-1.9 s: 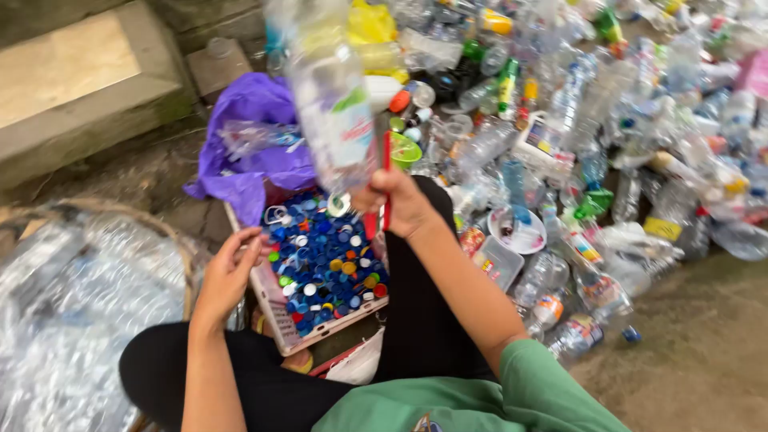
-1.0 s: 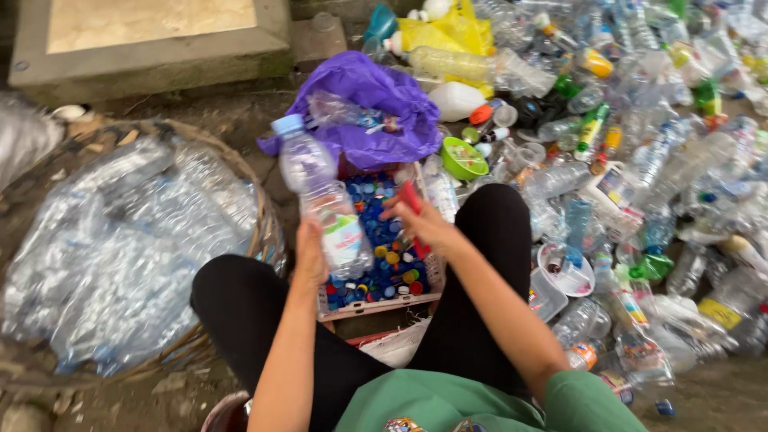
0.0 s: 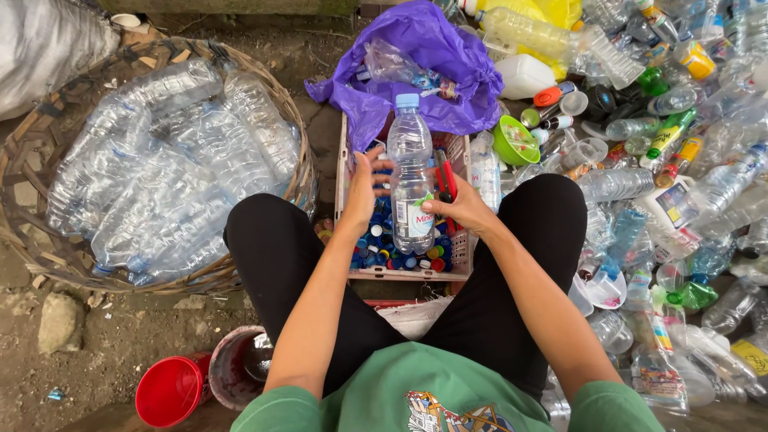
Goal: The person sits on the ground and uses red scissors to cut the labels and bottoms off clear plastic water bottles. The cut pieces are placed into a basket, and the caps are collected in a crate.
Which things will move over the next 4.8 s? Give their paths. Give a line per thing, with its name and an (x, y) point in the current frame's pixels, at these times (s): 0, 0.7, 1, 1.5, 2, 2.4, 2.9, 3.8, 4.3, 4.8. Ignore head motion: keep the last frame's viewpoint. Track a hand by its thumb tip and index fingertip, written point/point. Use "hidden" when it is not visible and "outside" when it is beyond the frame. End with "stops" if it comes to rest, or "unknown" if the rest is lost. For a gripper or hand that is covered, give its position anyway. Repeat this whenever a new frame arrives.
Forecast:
clear Le Minerale water bottle: (410, 176) (398, 191) (399, 199) (392, 195) (381, 196) (372, 181) (367, 173) (377, 167) (359, 169) (344, 160)
red utility knife: (448, 182) (435, 187) (439, 186) (439, 183) (436, 161) (408, 121) (465, 120) (417, 178) (396, 205) (397, 231)
Le Minerale plastic label: (414, 218) (405, 229) (402, 240) (397, 234) (379, 228) (376, 218) (374, 210) (395, 195) (372, 203) (359, 197)
light blue bottle cap: (407, 102) (387, 119) (396, 127) (381, 123) (389, 124) (366, 108) (355, 99) (337, 104) (325, 103) (304, 90)
left hand: (356, 152)/(383, 148) (386, 158)/(387, 146) (385, 165)/(393, 149) (374, 159)/(381, 141) (400, 157)/(387, 141) (382, 135)/(374, 130) (371, 126)/(363, 125) (368, 119)/(354, 120) (354, 125)/(343, 114) (330, 121)/(328, 104)
right hand: (422, 207)/(428, 175) (415, 215)/(416, 183) (416, 214)/(416, 185) (416, 201)/(415, 179) (428, 172)/(431, 154) (406, 126)/(412, 122) (457, 128)/(456, 105) (417, 190)/(416, 158) (392, 213)/(384, 179) (404, 247)/(398, 216)

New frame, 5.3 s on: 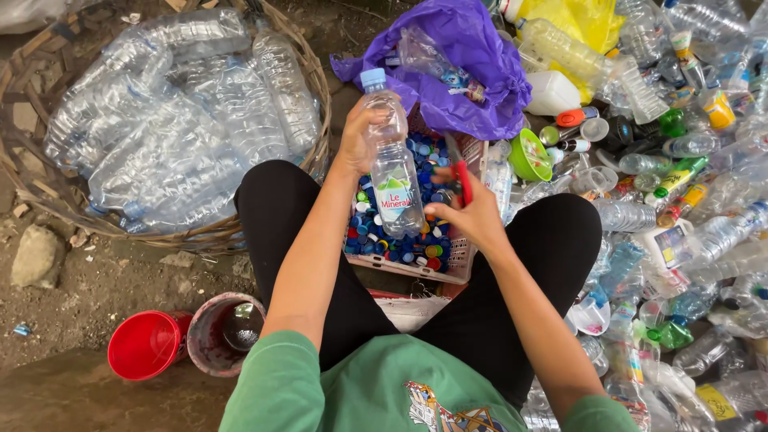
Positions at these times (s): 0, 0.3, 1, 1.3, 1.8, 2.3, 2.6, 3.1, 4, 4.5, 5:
clear Le Minerale water bottle: (391, 158) (398, 160) (389, 154) (391, 163) (382, 129) (367, 135) (384, 148) (390, 158) (394, 173) (402, 209) (404, 205)
red utility knife: (461, 175) (447, 182) (430, 204) (426, 203) (413, 204) (513, 176) (508, 114) (481, 46) (476, 99) (468, 151) (502, 155)
Le Minerale plastic label: (395, 199) (401, 200) (394, 191) (390, 202) (407, 142) (436, 147) (474, 143) (461, 76) hidden hidden hidden
light blue bottle cap: (373, 78) (384, 83) (367, 75) (382, 82) (312, 88) (312, 77) (339, 82) (356, 88) (420, 120) (449, 165) (470, 162)
left hand: (384, 113)/(393, 94) (397, 117)/(405, 99) (377, 107)/(392, 93) (388, 118)/(402, 101) (339, 86)/(341, 86) (349, 90)/(326, 86) (369, 100)/(358, 98) (379, 105)/(374, 106) (434, 161)/(405, 130) (443, 211)/(436, 175) (436, 169)/(437, 157)
right hand: (423, 213)/(439, 171) (414, 203)/(425, 181) (430, 212)/(423, 174) (423, 208)/(415, 175) (416, 207)/(402, 196) (526, 154)/(530, 129) (506, 105)/(506, 88) (476, 44)/(484, 31) (459, 101)/(465, 116) (448, 163)/(455, 163) (473, 176)/(472, 149)

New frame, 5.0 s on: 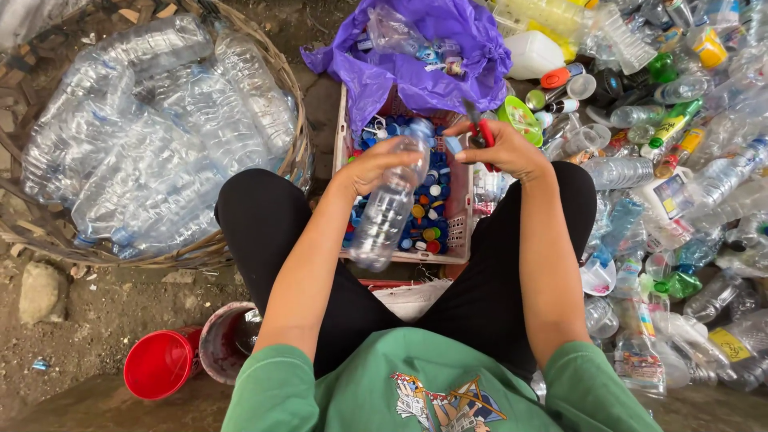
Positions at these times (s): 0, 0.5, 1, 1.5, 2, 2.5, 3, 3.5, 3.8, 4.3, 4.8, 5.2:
clear Le Minerale water bottle: (391, 198) (399, 218) (384, 219) (381, 220) (379, 220) (379, 218) (386, 218) (393, 214) (389, 213) (387, 214) (390, 219) (397, 235)
red utility knife: (484, 133) (493, 151) (423, 169) (421, 175) (425, 176) (423, 167) (430, 148) (445, 130) (419, 170) (425, 171) (420, 173) (436, 157)
left hand: (419, 157)/(419, 144) (409, 179)/(416, 156) (411, 183)/(390, 173) (405, 185)/(386, 176) (406, 187)/(389, 177) (404, 186)/(389, 174) (407, 183)/(395, 171) (408, 180)/(400, 164) (405, 177)/(396, 162) (402, 176)/(392, 164) (402, 183)/(394, 172) (419, 199)/(416, 189)
right hand: (457, 159)/(453, 132) (471, 145)/(462, 127) (416, 175)/(424, 164) (413, 179)/(420, 175) (413, 178)/(422, 177) (418, 171)/(432, 166) (423, 157)/(436, 138) (436, 132)/(442, 129) (411, 172)/(407, 154) (416, 171)/(420, 152) (419, 170)/(420, 172) (415, 167)/(423, 167)

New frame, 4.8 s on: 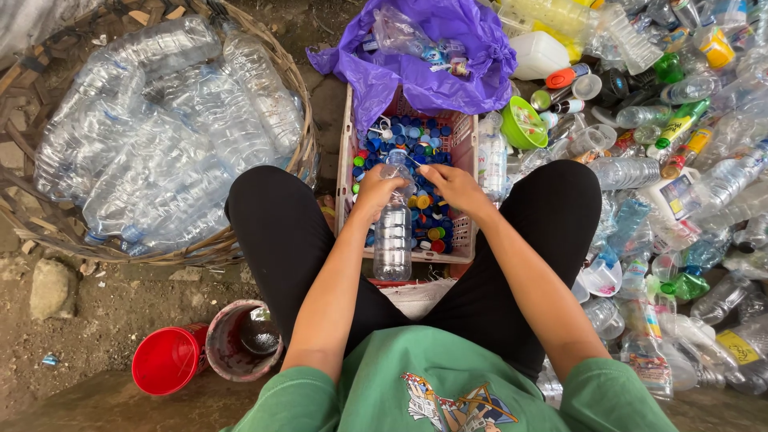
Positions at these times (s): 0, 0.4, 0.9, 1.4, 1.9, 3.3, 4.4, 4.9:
clear Le Minerale water bottle: (394, 218) (401, 234) (405, 225) (391, 158) (386, 156) (346, 126) (373, 153) (359, 139)
red utility knife: (425, 172) (440, 156) (452, 151) (445, 176) (432, 165) (439, 177) (401, 153) (403, 174)
left hand: (407, 182)/(398, 171) (423, 198)/(420, 188) (425, 173)/(419, 178) (358, 99)/(359, 112) (362, 89)/(344, 103) (298, 65)/(298, 84) (355, 92)/(338, 103) (335, 83)/(322, 98)
right hand: (423, 168)/(424, 171) (420, 166)/(427, 166) (433, 163)/(446, 176) (411, 190)/(418, 167) (412, 185)/(428, 164) (430, 182)/(437, 177) (396, 162)/(408, 158) (401, 182)/(413, 180)

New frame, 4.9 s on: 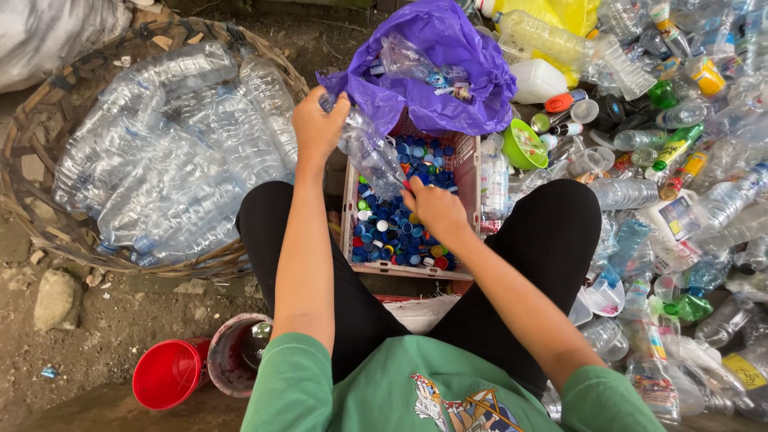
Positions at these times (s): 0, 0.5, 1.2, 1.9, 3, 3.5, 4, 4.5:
clear Le Minerale water bottle: (368, 151) (347, 140) (376, 157) (367, 158) (383, 151) (413, 134) (415, 129) (421, 140)
red utility knife: (409, 186) (445, 186) (443, 176) (401, 176) (438, 197) (450, 197) (446, 198) (444, 212)
left hand: (347, 98)/(334, 112) (309, 91)/(303, 105) (342, 97)/(332, 114) (349, 107)/(341, 118) (355, 87)/(344, 112) (437, 167)/(422, 167) (430, 162)/(420, 158) (432, 162)/(418, 154)
right hand: (407, 193)/(419, 192) (430, 185)/(434, 179) (424, 182)/(444, 175) (397, 185)/(406, 182) (420, 190)/(434, 195) (433, 181)/(450, 186) (441, 167)/(440, 186) (442, 181)/(448, 193)

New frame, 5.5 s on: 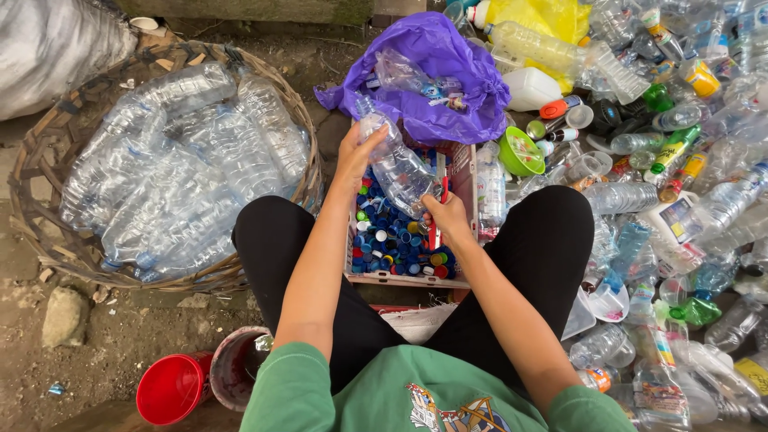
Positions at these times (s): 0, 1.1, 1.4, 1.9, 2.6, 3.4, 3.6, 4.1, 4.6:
clear Le Minerale water bottle: (397, 164) (389, 154) (219, 124) (202, 132) hidden hidden hidden hidden hidden
red utility knife: (439, 209) (462, 202) (468, 199) (566, 208) (606, 356) (628, 370) (662, 423) outside outside
clear bottle with red and white label: (661, 389) (661, 389) (661, 389) (661, 389) (661, 389) (661, 389) (652, 391) (678, 367) (766, 259)
left hand: (389, 127)/(378, 123) (347, 121)/(332, 115) (155, 79)/(153, 88) (148, 162)/(134, 174) (347, 183)/(338, 167) (335, 200)/(323, 187) (333, 197)/(320, 184) (335, 203)/(324, 191) (368, 196)/(365, 187)
right hand: (425, 198)/(430, 200) (474, 171)/(450, 187) (471, 176)/(456, 187) (574, 185)/(581, 173) (603, 331)/(598, 339) (618, 371)/(634, 376) (635, 422)/(674, 431) (674, 420)/outside outside

